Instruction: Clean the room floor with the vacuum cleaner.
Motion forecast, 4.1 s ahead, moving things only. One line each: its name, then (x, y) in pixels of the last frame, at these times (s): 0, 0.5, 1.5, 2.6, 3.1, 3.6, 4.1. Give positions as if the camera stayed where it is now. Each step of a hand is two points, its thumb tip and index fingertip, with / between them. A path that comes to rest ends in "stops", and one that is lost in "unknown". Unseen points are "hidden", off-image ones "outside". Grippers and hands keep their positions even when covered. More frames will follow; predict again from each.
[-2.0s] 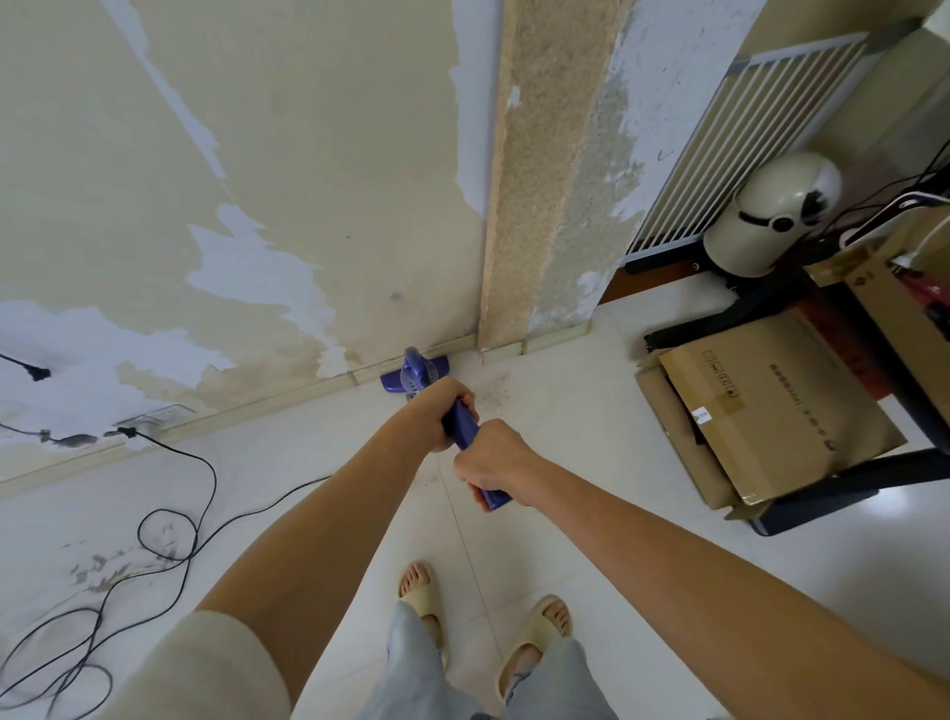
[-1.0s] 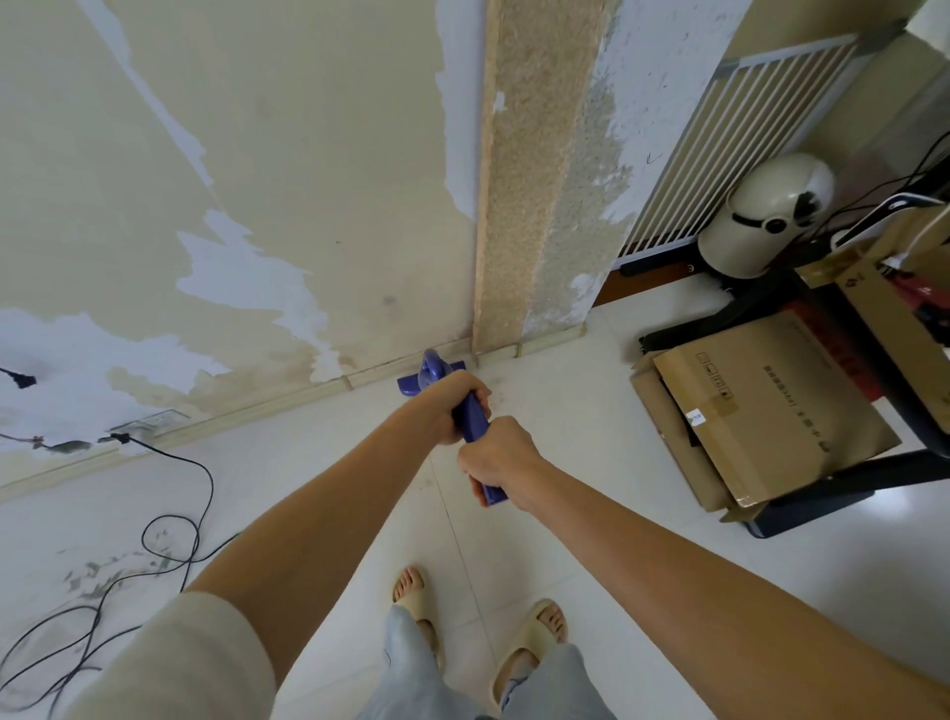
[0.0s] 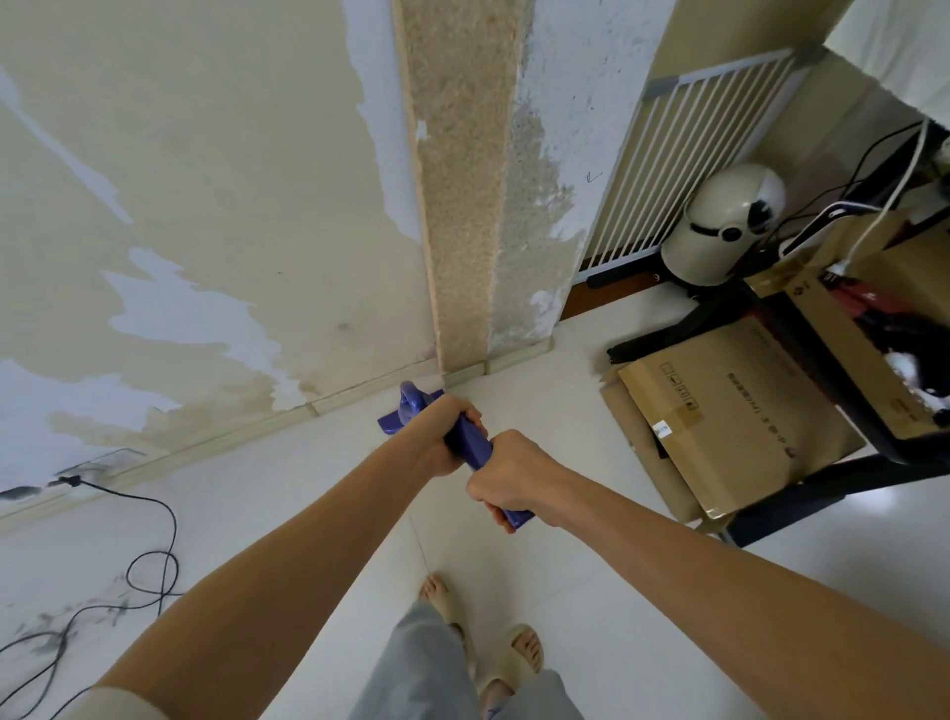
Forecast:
blue corded stick vacuum cleaner: (465, 436) (423, 404) (443, 398) (439, 441) (428, 421) (512, 463) (632, 480)
left hand: (474, 428)/(469, 417) (441, 395)/(438, 385) (457, 384)/(450, 377) (456, 426)/(447, 416) (444, 406)/(437, 398) (520, 447)/(515, 440) (639, 466)/(638, 456)
right hand: (479, 490)/(475, 469) (427, 451)/(429, 434) (458, 449)/(449, 442) (456, 495)/(450, 484) (442, 471)/(436, 462) (538, 518)/(528, 507) (646, 540)/(638, 518)

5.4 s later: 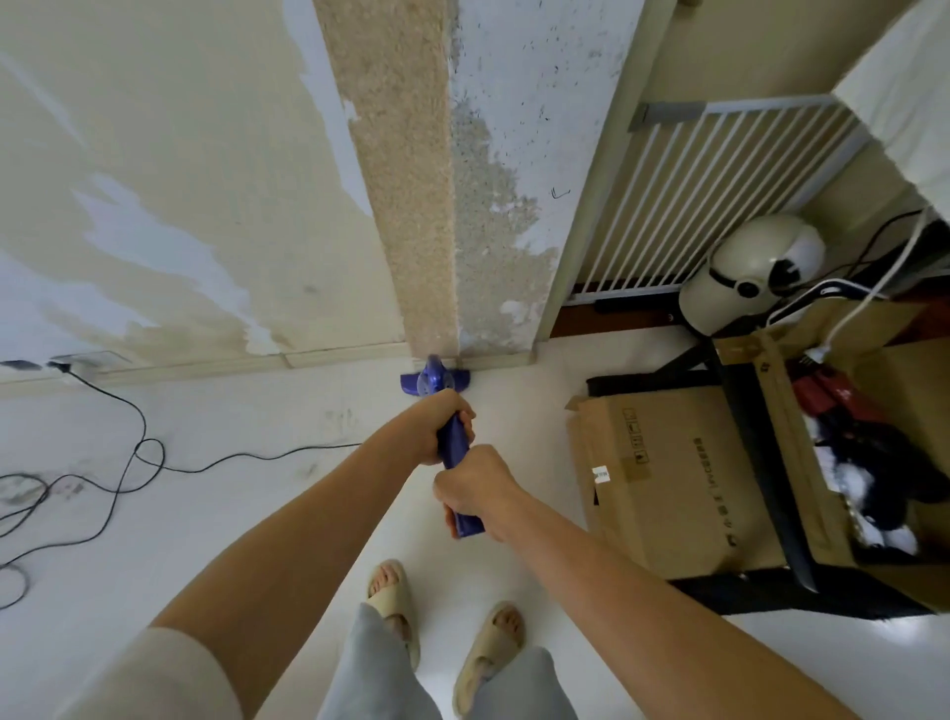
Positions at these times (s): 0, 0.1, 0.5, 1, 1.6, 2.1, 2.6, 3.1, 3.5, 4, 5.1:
blue corded stick vacuum cleaner: (451, 438) (464, 459) (471, 504) (430, 474) (392, 476) (362, 457) (428, 482) (533, 447) (595, 397) (618, 411) (619, 424)
left hand: (473, 424)/(468, 417) (485, 443)/(478, 436) (495, 488)/(493, 476) (460, 460)/(449, 454) (416, 459)/(408, 450) (388, 443)/(383, 435) (456, 471)/(445, 465) (550, 442)/(547, 433) (607, 393)/(606, 386) (631, 403)/(626, 394) (632, 413)/(631, 405)
right hand: (451, 490)/(447, 477) (466, 515)/(465, 494) (462, 570)/(461, 547) (418, 534)/(424, 515) (382, 538)/(386, 516) (347, 517)/(354, 499) (414, 546)/(420, 527) (523, 503)/(525, 492) (598, 445)/(591, 432) (619, 455)/(613, 439) (623, 478)/(612, 459)

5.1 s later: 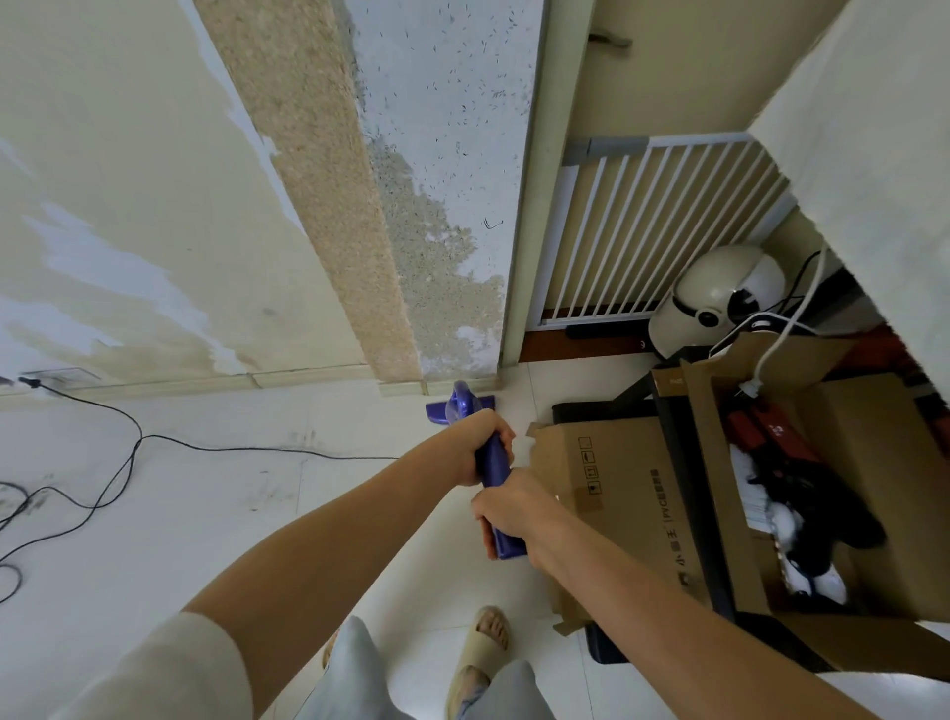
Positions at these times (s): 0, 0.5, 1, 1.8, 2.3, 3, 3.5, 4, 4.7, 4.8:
blue corded stick vacuum cleaner: (491, 457) (454, 470) (272, 474) (32, 463) outside (4, 486) (5, 455) (44, 453) (119, 444) (125, 447)
left hand: (513, 446)/(509, 438) (471, 453)/(467, 445) (309, 453)/(296, 446) (88, 445)/(67, 439) (42, 437)/(27, 433) (53, 459)/(41, 455) (65, 435)/(48, 430) (99, 437)/(87, 429) (169, 429)/(161, 421) (175, 432)/(165, 423)
right hand: (480, 514)/(480, 493) (444, 526)/(444, 505) (246, 532)/(243, 521) outside outside outside outside outside (61, 505)/(73, 490) (66, 508)/(75, 496)

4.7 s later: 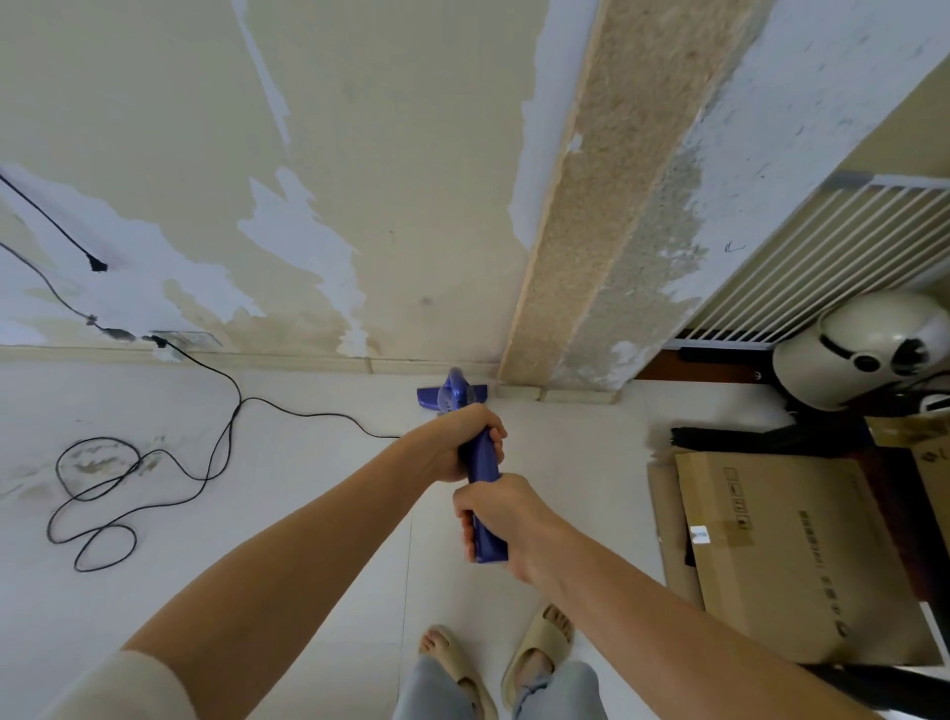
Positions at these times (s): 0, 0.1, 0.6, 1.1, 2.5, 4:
blue corded stick vacuum cleaner: (478, 453) (489, 457) (550, 455) (534, 413) outside outside
left hand: (506, 440)/(498, 430) (516, 444)/(506, 433) (573, 430)/(565, 427) (540, 383)/(525, 382) outside outside
right hand: (457, 518)/(456, 501) (467, 522)/(468, 509) (526, 502)/(539, 502) (562, 468)/(561, 463) outside outside

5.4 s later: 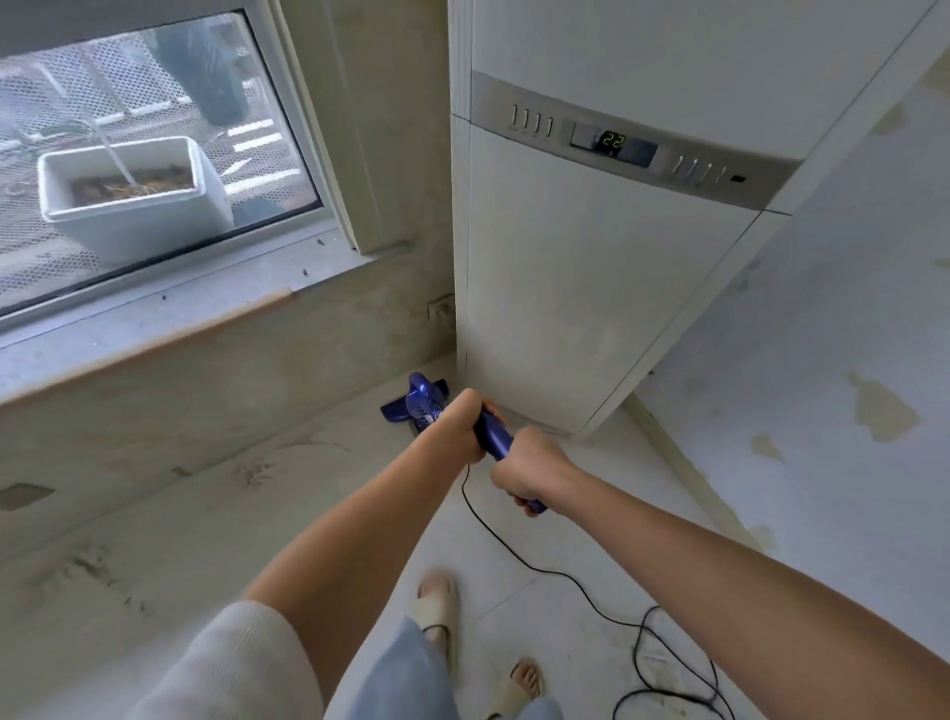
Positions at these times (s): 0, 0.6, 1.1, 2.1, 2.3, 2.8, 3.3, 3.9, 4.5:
blue corded stick vacuum cleaner: (490, 430) (515, 362) (536, 338) (512, 378) (504, 422) (482, 465) (435, 410) (440, 476) (469, 476)
left hand: (493, 412)/(487, 408) (518, 353)/(515, 345) (537, 331)/(538, 322) (512, 366)/(504, 359) (504, 403)/(495, 400) (496, 440)/(485, 438) (450, 390)/(439, 389) (454, 453)/(444, 453) (484, 449)/(472, 451)
right hand: (509, 472)/(508, 457) (545, 391)/(543, 381) (562, 374)/(557, 371) (542, 416)/(533, 407) (536, 467)/(523, 459) (499, 517)/(494, 498) (451, 456)/(447, 438) (460, 528)/(458, 504) (491, 535)/(485, 513)

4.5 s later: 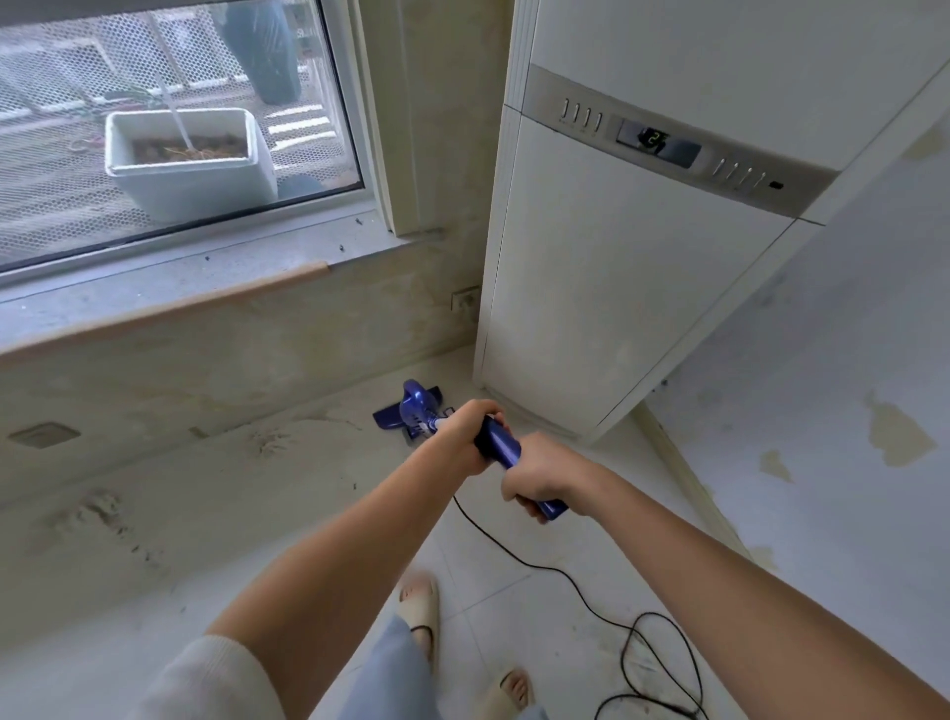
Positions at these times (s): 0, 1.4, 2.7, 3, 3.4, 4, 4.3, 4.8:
blue corded stick vacuum cleaner: (493, 438) (441, 518) (336, 400) (318, 406) (325, 441) (388, 521) (341, 511) (287, 439)
left hand: (508, 417)/(497, 416) (454, 490)/(441, 490) (358, 386)/(349, 381) (341, 388)/(327, 383) (352, 419)/(334, 414) (409, 488)/(392, 490) (367, 485)/(355, 482) (311, 419)/(301, 411)
right hand: (510, 492)/(505, 472) (457, 588)/(449, 562) (334, 452)/(324, 441) (316, 454)/(307, 445) (334, 498)/(322, 490) (402, 588)/(395, 566) (338, 578)/(339, 553) (277, 493)/(274, 481)

